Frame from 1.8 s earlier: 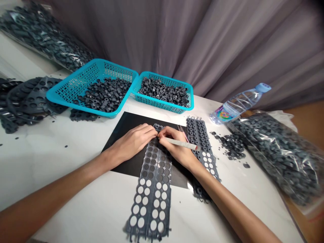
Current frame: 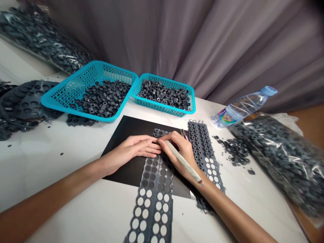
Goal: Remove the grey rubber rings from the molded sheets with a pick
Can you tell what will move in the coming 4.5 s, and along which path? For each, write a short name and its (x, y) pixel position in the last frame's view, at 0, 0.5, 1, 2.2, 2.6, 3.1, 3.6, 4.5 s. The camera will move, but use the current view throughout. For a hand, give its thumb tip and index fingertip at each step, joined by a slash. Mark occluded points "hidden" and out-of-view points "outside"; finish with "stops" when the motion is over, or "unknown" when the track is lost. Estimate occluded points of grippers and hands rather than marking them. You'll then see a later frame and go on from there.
white pick tool: (182, 161) (234, 135) (232, 129) (187, 142) (186, 143) (186, 143) (185, 141) (185, 140)
small grey rubber ring: (162, 148) (171, 154) stops
left hand: (154, 137)/(160, 142) (151, 134)/(142, 145) (146, 134)/(140, 145) (157, 138)/(157, 133) (156, 137)/(156, 135) (154, 137)/(155, 135) (156, 136)/(157, 136) (156, 136)/(157, 137)
right hand: (159, 144)/(159, 145) (231, 142)/(238, 146) (209, 128)/(210, 133) (167, 134)/(163, 134) (166, 136)/(162, 137) (165, 137)/(161, 138) (165, 137)/(162, 136) (164, 137)/(164, 135)

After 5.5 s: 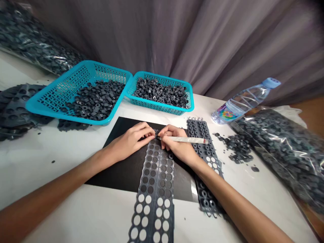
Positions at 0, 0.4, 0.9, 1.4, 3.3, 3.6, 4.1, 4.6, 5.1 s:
white pick tool: (185, 140) (184, 140) (182, 142) (189, 139) hidden (238, 127) (189, 136) (184, 137) (183, 138)
small grey rubber ring: (157, 136) (157, 137) (155, 133) (152, 129) (155, 133) stops
left hand: (153, 138)/(155, 138) (153, 137)/(155, 137) (149, 138)/(158, 142) (151, 129)/(152, 129) (154, 135)/(160, 132) (153, 134)/(160, 132) (153, 134)/(158, 131) (152, 134)/(159, 131) (150, 134)/(161, 130)

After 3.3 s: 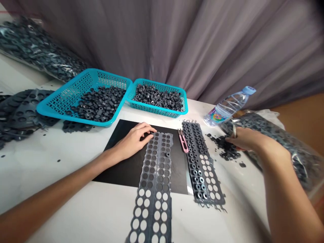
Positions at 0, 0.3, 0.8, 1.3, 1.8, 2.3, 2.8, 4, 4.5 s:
white pick tool: hidden (227, 128) (184, 136) (179, 137) (179, 137) (179, 138) (179, 138) (178, 139) (177, 140)

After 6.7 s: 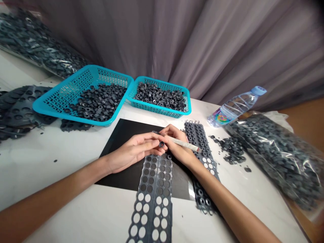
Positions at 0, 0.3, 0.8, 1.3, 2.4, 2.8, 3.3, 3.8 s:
white pick tool: (181, 143) (181, 144) (188, 144) (178, 191) (184, 210) (288, 154) (240, 147) (241, 148)
mostly emptied grey rubber sheet: (154, 191) (154, 191) (154, 191) (154, 194) (159, 200) (254, 166) (235, 158) (234, 159)
left hand: (160, 141)/(168, 141) (160, 141)/(168, 143) (102, 89)/(101, 89) (116, 109)/(122, 82) (170, 171)/(167, 166) (166, 171)/(166, 174) (165, 171)/(163, 176) (166, 175)/(164, 179)
right hand: (162, 135)/(163, 136) (162, 132)/(162, 136) (171, 121)/(167, 129) (173, 162)/(166, 147) (171, 185)/(169, 169) (256, 147)/(269, 161) (241, 143)/(247, 141) (249, 144)/(255, 141)

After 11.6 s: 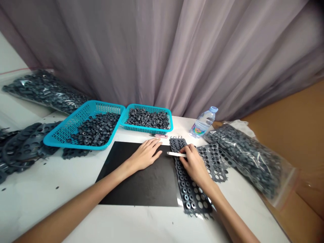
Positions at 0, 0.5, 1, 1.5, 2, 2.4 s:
white pick tool: (177, 154) (176, 163) (181, 164) (178, 166) (175, 159) (174, 157)
grey rubber sheet filled with rings: (190, 179) (189, 182) (172, 173) (157, 177) (153, 175) (154, 177)
left hand: (162, 151)/(164, 143) (166, 149)/(168, 144) (170, 150)/(169, 158) (152, 166)/(145, 164) (155, 144)/(150, 149) (160, 148)/(161, 150)
right hand: (183, 155)/(181, 154) (181, 160)/(178, 161) (178, 159)/(175, 159) (179, 169)/(179, 166) (179, 159)/(176, 159) (177, 156)/(177, 157)

